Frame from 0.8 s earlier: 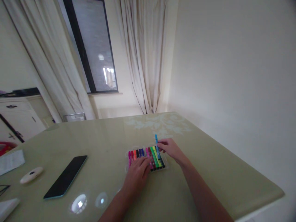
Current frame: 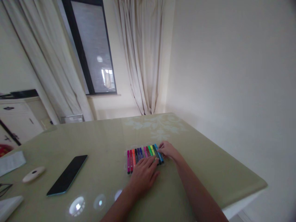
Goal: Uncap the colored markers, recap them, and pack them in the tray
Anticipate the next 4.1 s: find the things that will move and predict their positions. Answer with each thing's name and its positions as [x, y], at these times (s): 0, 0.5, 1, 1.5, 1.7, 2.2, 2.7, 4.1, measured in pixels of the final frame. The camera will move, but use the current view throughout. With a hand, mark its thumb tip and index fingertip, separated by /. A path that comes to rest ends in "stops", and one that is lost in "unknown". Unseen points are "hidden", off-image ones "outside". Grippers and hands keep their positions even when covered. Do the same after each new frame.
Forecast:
bunch of magenta, red and orange markers: [131, 160] [135, 160] hidden hidden hidden hidden hidden [136, 155]
bunch of black, navy and purple markers: [139, 155] [142, 160] [142, 159] [146, 159] [146, 159] [146, 159] [146, 159] [144, 157]
bunch of pink, brown and green markers: [148, 152] [151, 157] [151, 158] [153, 159] [153, 159] [153, 159] [153, 159] [153, 156]
left hand: [157, 170]/[158, 159] [143, 167]/[135, 152] [150, 169]/[142, 149] [155, 169]/[147, 149] [156, 169]/[147, 148] [157, 168]/[149, 148] [156, 167]/[148, 148] [133, 150]/[132, 145]
right hand: [157, 151]/[159, 149] [160, 150]/[157, 146] [148, 146]/[148, 145] [149, 146]/[149, 148] [149, 146]/[149, 147] [148, 146]/[148, 147] [148, 146]/[149, 148] [160, 141]/[160, 145]

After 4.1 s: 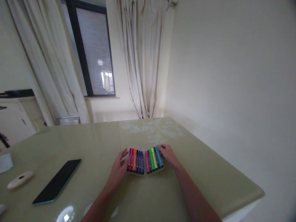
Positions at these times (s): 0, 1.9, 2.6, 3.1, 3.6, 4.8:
clear plastic marker case: [145, 162] [137, 159] [137, 160] [145, 159] [146, 161] [175, 142]
left hand: [130, 155]/[128, 149] [139, 164]/[138, 151] [139, 164]/[138, 151] [142, 178]/[142, 157] [143, 177]/[142, 155] [134, 159]/[130, 170]
right hand: [157, 145]/[157, 150] [148, 152]/[143, 143] [147, 152]/[140, 146] [152, 144]/[149, 144] [141, 156]/[142, 152] [171, 142]/[168, 137]

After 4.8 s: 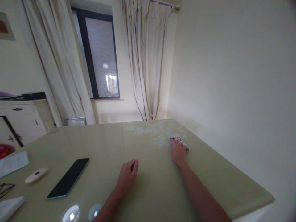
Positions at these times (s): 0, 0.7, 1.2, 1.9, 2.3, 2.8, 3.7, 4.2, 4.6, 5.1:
clear plastic marker case: [179, 144] [179, 145] [179, 145] [152, 153] [139, 160] [141, 163] [143, 160] [147, 161] [158, 163] [162, 164]
light blue marker: hidden hidden hidden hidden hidden hidden hidden [162, 159] [168, 160] [176, 161]
bunch of magenta, red and orange markers: hidden hidden hidden hidden hidden hidden hidden [135, 158] [147, 165] [149, 167]
bunch of black, navy and purple markers: hidden hidden hidden hidden hidden hidden hidden [142, 159] [154, 161] [157, 168]
bunch of pink, brown and green markers: hidden hidden hidden hidden hidden hidden hidden [151, 161] [162, 163] [167, 160]
bunch of yellow and dark green markers: hidden hidden hidden hidden hidden hidden hidden [158, 158] [164, 159] [171, 159]
light blue marker cap: hidden hidden hidden hidden hidden hidden hidden [160, 151] [165, 152] [171, 153]
left hand: [139, 160]/[134, 171] [131, 155]/[133, 162] [129, 164]/[133, 158] [147, 169]/[142, 152] [142, 169]/[141, 153] [146, 166]/[148, 162] [144, 162]/[146, 155] [133, 152]/[133, 150] [151, 180]/[149, 160] [152, 182]/[148, 155]
right hand: [175, 144]/[171, 140] [141, 161]/[142, 165] [157, 150]/[157, 154] [152, 153]/[154, 148] [145, 157]/[144, 151] [144, 163]/[140, 156] [152, 149]/[149, 149] [162, 147]/[160, 141] [159, 149]/[154, 147] [148, 155]/[145, 157]

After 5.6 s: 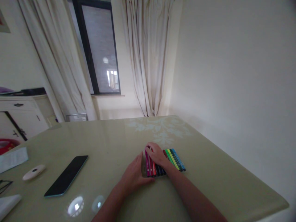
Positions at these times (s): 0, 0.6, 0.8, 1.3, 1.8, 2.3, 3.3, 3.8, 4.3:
bunch of magenta, red and orange markers: [150, 164] [155, 155] [147, 158] [119, 153] [117, 156] [117, 156] [117, 156] [117, 156] [117, 153]
bunch of black, navy and purple markers: [159, 170] [159, 170] [159, 170] [159, 170] [159, 170] [159, 165] [139, 153] [128, 155] [124, 153]
left hand: [152, 180]/[146, 151] [153, 178]/[145, 150] [146, 164]/[146, 147] [121, 157]/[119, 150] [155, 182]/[154, 164] [154, 179]/[152, 164] [132, 161]/[138, 147] [128, 158]/[127, 150] [124, 158]/[123, 149]
right hand: [146, 148]/[146, 150] [160, 137]/[159, 145] [149, 144]/[149, 151] [155, 145]/[155, 150] [150, 150]/[152, 153] [150, 146]/[153, 151] [149, 143]/[147, 146] [163, 140]/[162, 148] [161, 143]/[162, 150]

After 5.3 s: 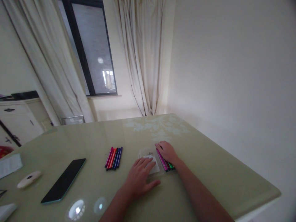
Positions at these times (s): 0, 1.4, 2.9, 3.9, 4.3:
light blue marker: [177, 159] [177, 159] [177, 159] [140, 154] [128, 152]
bunch of yellow and dark green markers: [172, 158] [172, 158] [172, 158] [151, 151] [126, 147]
light blue marker cap: [172, 149] [172, 149] hidden hidden [130, 148]
left hand: [157, 181]/[156, 163] [145, 166]/[148, 150] [154, 176]/[153, 164] [143, 163]/[146, 149] [127, 156]/[129, 146]
right hand: [157, 144]/[157, 150] [147, 142]/[148, 152] [158, 143]/[162, 148] [147, 143]/[147, 150] [139, 165]/[142, 153]

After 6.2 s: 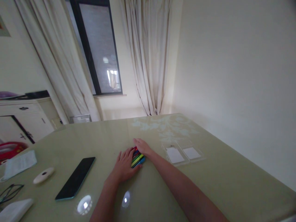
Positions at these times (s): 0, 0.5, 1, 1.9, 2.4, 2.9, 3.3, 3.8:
light blue marker: [140, 162] [140, 166] [141, 165] [145, 158] [144, 161] [144, 172] [143, 171] [146, 177]
bunch of magenta, red and orange markers: [134, 150] [123, 153] [125, 153] [127, 150] stops
bunch of black, navy and purple markers: [136, 154] [133, 157] [131, 157] stops
bunch of pink, brown and green markers: [136, 157] [137, 160] [140, 159] [130, 162] stops
bunch of yellow and dark green markers: [138, 160] [139, 163] [140, 162] [128, 168] stops
light blue marker cap: [144, 159] [145, 161] [146, 163] [149, 155] [156, 149] [158, 151] [160, 149] [161, 149]
left hand: [140, 164]/[135, 149] [144, 167]/[134, 148] [147, 164]/[143, 150] [147, 159]/[147, 158] [147, 161]/[150, 158] [148, 174]/[148, 170] [147, 172]/[148, 169] [139, 162]/[138, 163]

